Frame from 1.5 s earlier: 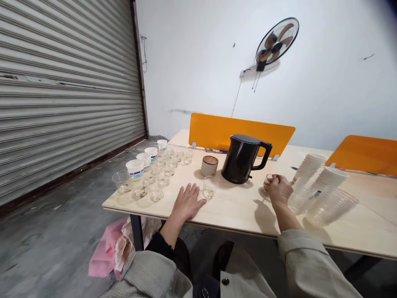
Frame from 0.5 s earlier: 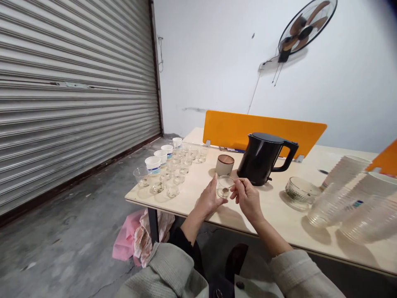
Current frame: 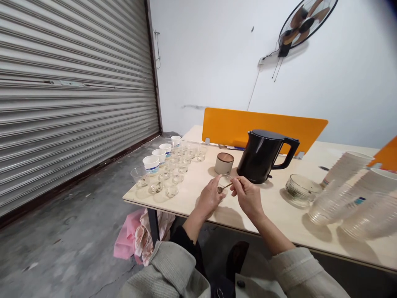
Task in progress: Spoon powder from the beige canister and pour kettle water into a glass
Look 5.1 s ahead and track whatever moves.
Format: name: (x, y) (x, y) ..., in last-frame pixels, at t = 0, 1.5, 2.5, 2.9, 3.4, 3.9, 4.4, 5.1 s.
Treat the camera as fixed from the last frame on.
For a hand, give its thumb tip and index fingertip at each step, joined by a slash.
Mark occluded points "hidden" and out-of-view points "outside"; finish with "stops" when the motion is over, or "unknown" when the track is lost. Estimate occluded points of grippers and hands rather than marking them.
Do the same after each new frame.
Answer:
gold long-handled spoon: (226, 186) hidden (300, 187) stops
left hand: (224, 194)/(223, 175) (213, 188)/(208, 176) (214, 196)/(213, 185) (216, 197)/(214, 186) (216, 197)/(214, 186) (214, 195)/(213, 185) stops

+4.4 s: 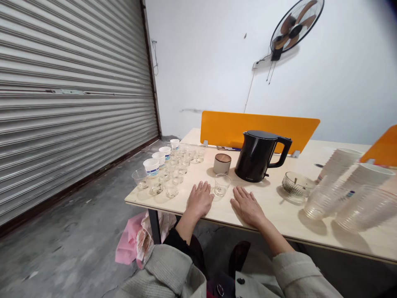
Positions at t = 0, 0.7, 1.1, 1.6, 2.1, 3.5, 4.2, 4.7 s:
clear plastic cup: (221, 185) (221, 185) (221, 185) (221, 185) (221, 185) (221, 185) (217, 178) (196, 167)

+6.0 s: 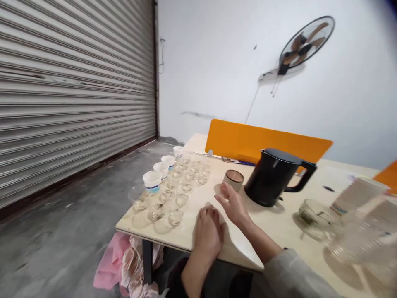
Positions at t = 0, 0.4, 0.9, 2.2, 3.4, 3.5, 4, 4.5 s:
clear plastic cup: hidden hidden (369, 245) (232, 216) (235, 207) stops
beige ceramic canister: (233, 182) (233, 182) (233, 182) (233, 182) (230, 183) (230, 182) (263, 194) (242, 234)
round wooden lid: (234, 175) (234, 175) (234, 175) (234, 175) (233, 176) (234, 175) (275, 187) (257, 230)
left hand: (221, 222)/(219, 214) (221, 223)/(218, 216) (220, 224)/(217, 215) (222, 224)/(219, 215) (221, 223)/(219, 214) (221, 223)/(219, 214) (222, 220)/(217, 209) (240, 251)/(231, 215)
right hand: (216, 195)/(220, 183) (374, 247)/(369, 242) (371, 249)/(361, 251) (238, 211)/(236, 215) (227, 181)/(235, 169) (228, 180)/(236, 168) (259, 195)/(270, 173) (242, 238)/(249, 208)

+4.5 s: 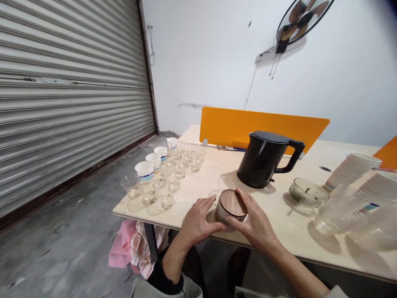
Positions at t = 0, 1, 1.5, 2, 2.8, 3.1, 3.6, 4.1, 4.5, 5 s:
gold long-handled spoon: (305, 194) (305, 194) (305, 194) (300, 189) (243, 208) (242, 212) (249, 203) (254, 194) (253, 176) (247, 177)
round wooden lid: (233, 203) (273, 204) (267, 210) stops
left hand: (225, 226)/(219, 195) (234, 228)/(222, 196) (234, 228)/(220, 197) (236, 229)/(220, 197) stops
right hand: (227, 214)/(235, 188) (265, 204)/(273, 191) (288, 200)/(305, 194) (302, 187)/(297, 186) (259, 211)/(249, 211) (252, 209)/(245, 214) (273, 194)/(267, 199) (278, 189)/(274, 192) (276, 174)/(272, 177) (268, 176)/(265, 177)

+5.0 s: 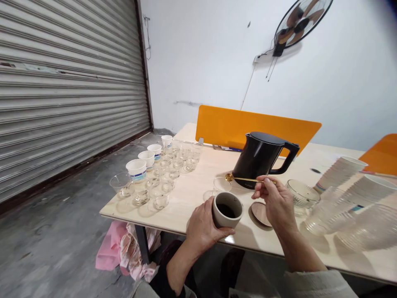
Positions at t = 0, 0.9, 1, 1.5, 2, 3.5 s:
gold long-handled spoon: (244, 179) (293, 191) (298, 192) stops
beige ceramic canister: (226, 212) (226, 212) (226, 212) (226, 215) (221, 216) (221, 160)
round wooden lid: (261, 214) (261, 214) (261, 214) (261, 213) (224, 213) (222, 153)
left hand: (232, 233)/(217, 198) (231, 231)/(215, 198) (231, 231)/(215, 198) (233, 235)/(216, 200) (239, 238)/(222, 202) (220, 220)/(219, 205)

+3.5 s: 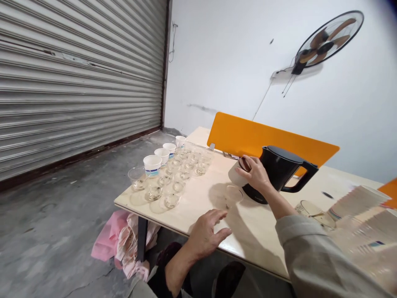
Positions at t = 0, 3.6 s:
beige ceramic canister: (243, 171) (232, 186)
round wooden lid: (245, 164) (236, 177)
black electric kettle: (276, 172) (314, 260)
left hand: (231, 231)/(231, 215) (323, 276)/(283, 225)
right hand: (237, 168)/(241, 156) (332, 193)/(340, 204)

